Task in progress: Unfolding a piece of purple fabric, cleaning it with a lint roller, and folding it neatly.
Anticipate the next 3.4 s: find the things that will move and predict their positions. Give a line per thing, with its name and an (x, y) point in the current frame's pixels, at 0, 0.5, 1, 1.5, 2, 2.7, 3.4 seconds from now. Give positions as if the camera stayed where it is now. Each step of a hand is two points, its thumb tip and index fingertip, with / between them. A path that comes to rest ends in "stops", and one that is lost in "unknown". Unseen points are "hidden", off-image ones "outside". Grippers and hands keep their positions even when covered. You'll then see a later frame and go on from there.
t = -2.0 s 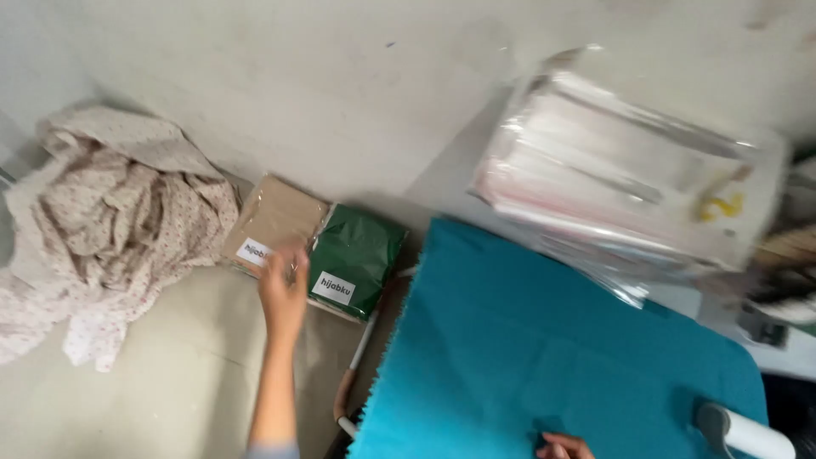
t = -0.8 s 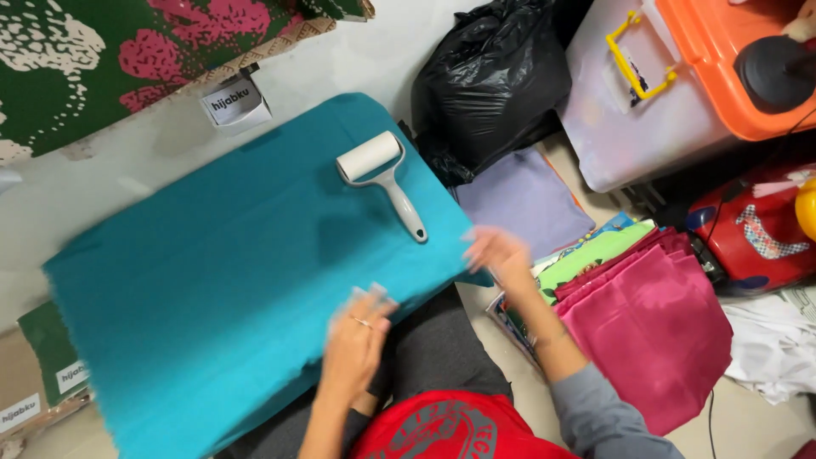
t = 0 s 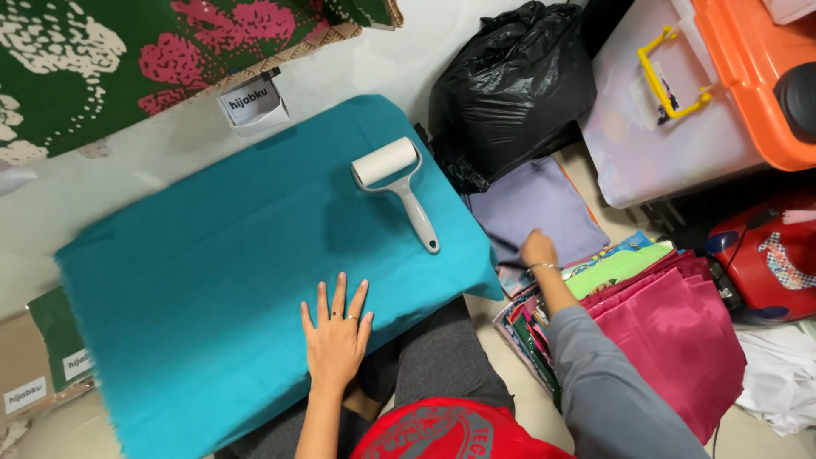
purple fabric: (535, 214) (597, 187) (234, 313) (246, 340) (236, 347) (222, 369) (223, 365)
left hand: (371, 315)/(362, 281) (374, 316)/(361, 285) (219, 295)/(208, 272) (175, 361)/(166, 356) (200, 442)/(193, 444) outside (200, 435)/(204, 438)
right hand: (532, 241)/(534, 239) (662, 151)/(660, 139) (378, 166)/(368, 180) (341, 266)/(327, 251) (267, 399)/(259, 392) (201, 447)/(177, 438) (198, 433)/(187, 433)

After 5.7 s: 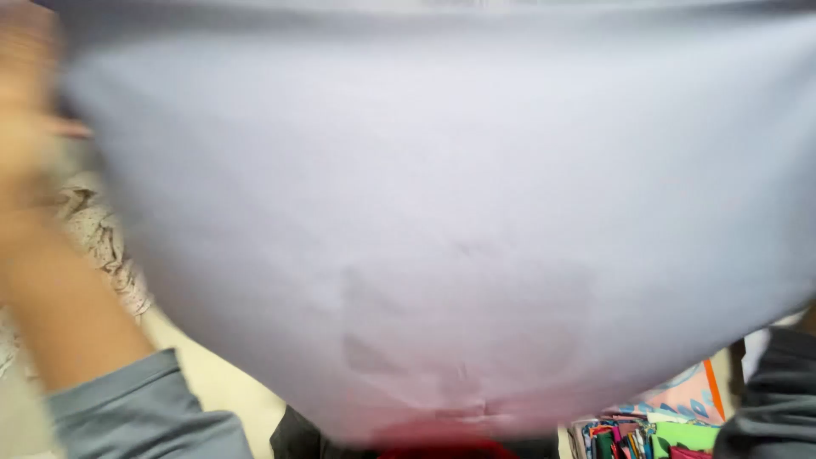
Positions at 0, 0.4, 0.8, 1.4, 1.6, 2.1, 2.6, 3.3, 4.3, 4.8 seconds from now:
purple fabric: (446, 217) (448, 258) (450, 236) (445, 243) (439, 248) (439, 239) (442, 236) (444, 238) (427, 239) (427, 239)
white lint roller: (599, 234) (599, 234) (599, 234) (599, 234) (599, 234) (599, 234) (599, 234) (599, 234) (599, 234) (599, 251)
left hand: (102, 32)/(93, 45) (282, 101)/(287, 105) (341, 154)/(331, 131) (351, 165)/(332, 136) (349, 155)/(327, 128) (289, 266)/(272, 257) (295, 324)/(286, 324) (300, 329)/(286, 324) (375, 284)/(366, 256) (383, 270)/(370, 243)
right hand: (744, 92)/(734, 83) (663, 136)/(649, 138) (576, 156)/(567, 147) (543, 179)/(549, 163) (535, 166)/(544, 150) (593, 281)/(608, 270) (581, 335)/(596, 334) (592, 337)/(609, 318) (594, 272)/(623, 246) (611, 295)/(614, 264)

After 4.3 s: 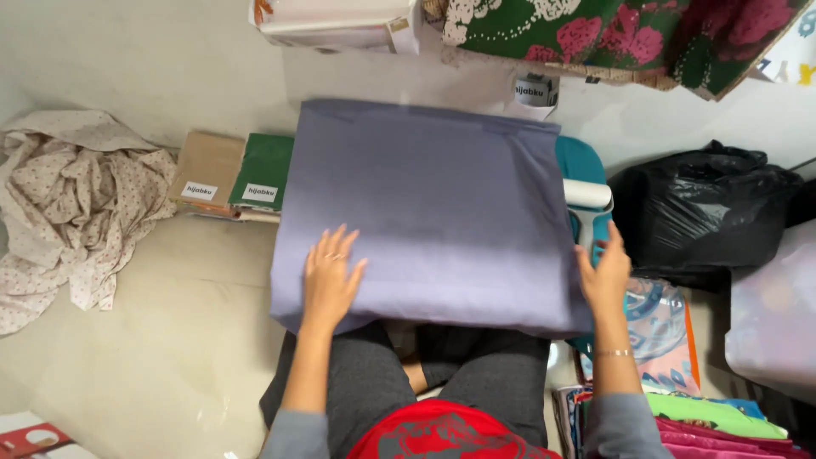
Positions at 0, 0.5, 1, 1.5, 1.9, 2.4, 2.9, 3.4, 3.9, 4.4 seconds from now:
white lint roller: (587, 214) (587, 229) (515, 149) (536, 214) (536, 212) (526, 169) (341, 177) (438, 235) (345, 144) (434, 212)
left hand: (361, 265)/(351, 236) (368, 250)/(355, 223) (368, 249)/(355, 223) (367, 249)/(354, 222) (365, 249)/(351, 223) (329, 251)/(318, 227) (306, 251)/(279, 237) (305, 248)/(268, 238) (310, 251)/(271, 240) (299, 250)/(268, 240)
right hand: (581, 251)/(609, 224) (598, 273)/(601, 242) (519, 179)/(526, 155) (531, 243)/(541, 219) (537, 240)/(546, 214) (543, 195)/(540, 173) (363, 196)/(355, 177) (461, 250)/(450, 231) (359, 155)/(356, 141) (460, 225)/(445, 208)

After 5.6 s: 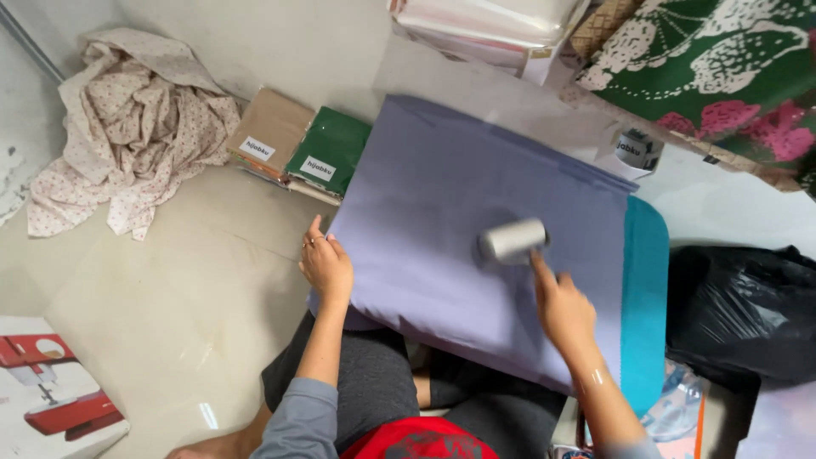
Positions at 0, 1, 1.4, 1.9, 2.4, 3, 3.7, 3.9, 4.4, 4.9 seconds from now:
white lint roller: (523, 251) (550, 203) (558, 267) (521, 285) (398, 244) (585, 230) (639, 277) (672, 266) (668, 274) (668, 274)
left hand: (331, 239)/(319, 219) (329, 240)/(319, 220) (325, 242)/(321, 225) (313, 298)/(306, 279) (370, 244)/(362, 217) (446, 255)/(437, 223) (443, 254)/(435, 222) (429, 260)/(422, 227) (318, 306)/(307, 293) (317, 290)/(305, 263)
right hand: (539, 283)/(533, 255) (554, 230)/(557, 210) (563, 302)/(569, 277) (554, 312)/(535, 287) (427, 278)/(408, 256) (589, 256)/(590, 236) (634, 304)/(644, 286) (654, 288)/(676, 272) (627, 383)/(621, 386) (632, 343)/(637, 336)

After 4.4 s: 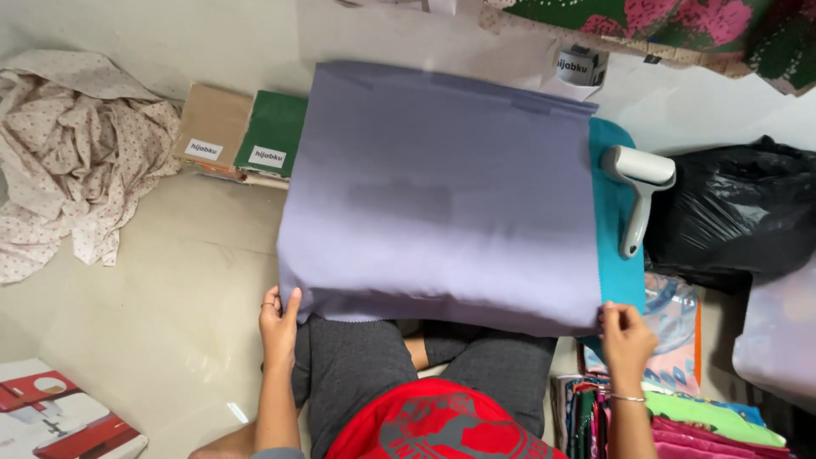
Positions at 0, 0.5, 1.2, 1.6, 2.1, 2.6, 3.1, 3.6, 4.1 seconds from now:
purple fabric: (444, 201) (449, 206) (435, 211) (433, 213) (430, 211) (437, 241) (438, 250) (439, 250) (437, 262)
left hand: (296, 294)/(284, 284) (289, 279)/(269, 254) (432, 209)/(422, 175) (433, 208)/(422, 175) (427, 198)/(412, 166) (304, 141)/(300, 151) (286, 229)/(273, 200) (296, 151)/(281, 140) (261, 186)/(257, 167)
right hand: (613, 306)/(608, 310) (610, 266)/(614, 258) (553, 112)/(558, 107) (546, 107)/(551, 105) (528, 143)/(521, 138) (543, 254)/(535, 240) (602, 288)/(600, 269) (579, 193)/(592, 183) (642, 232)/(642, 226)

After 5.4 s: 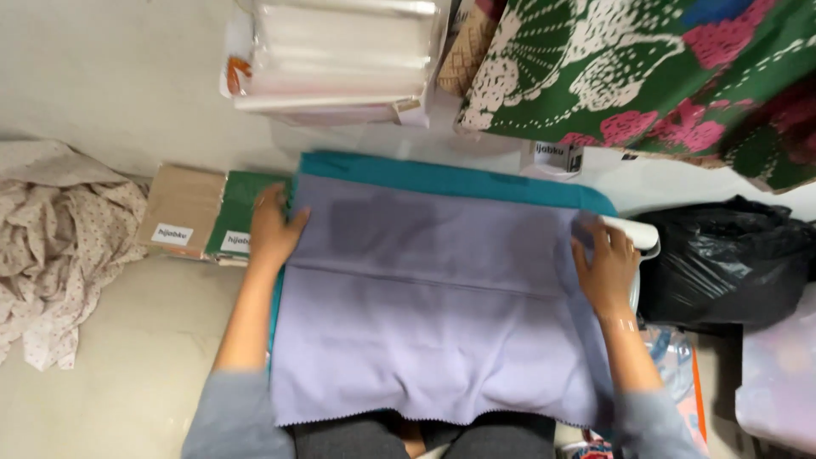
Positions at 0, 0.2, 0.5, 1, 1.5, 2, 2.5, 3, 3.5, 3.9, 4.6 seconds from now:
purple fabric: (436, 306) (443, 298) (438, 288) (448, 283) (447, 293) (456, 297) (447, 294) stops
left hand: (308, 214)/(282, 194) (286, 316)/(268, 307) (278, 370)/(258, 366) (285, 368)/(282, 375) (279, 376)/(262, 368) (327, 252)/(340, 244) (314, 257)/(324, 259) (354, 251)/(352, 239) (380, 229)/(368, 207) (379, 224)/(363, 197) (371, 221)/(352, 193)
right hand: (573, 244)/(589, 232) (594, 331)/(610, 323) (592, 369)/(613, 368) (607, 366)/(615, 366) (605, 369)/(628, 361) (597, 278)/(589, 270) (607, 277)/(596, 267) (568, 258)/(550, 240) (397, 234)/(405, 202) (501, 219)/(519, 195) (542, 245)/(569, 229)

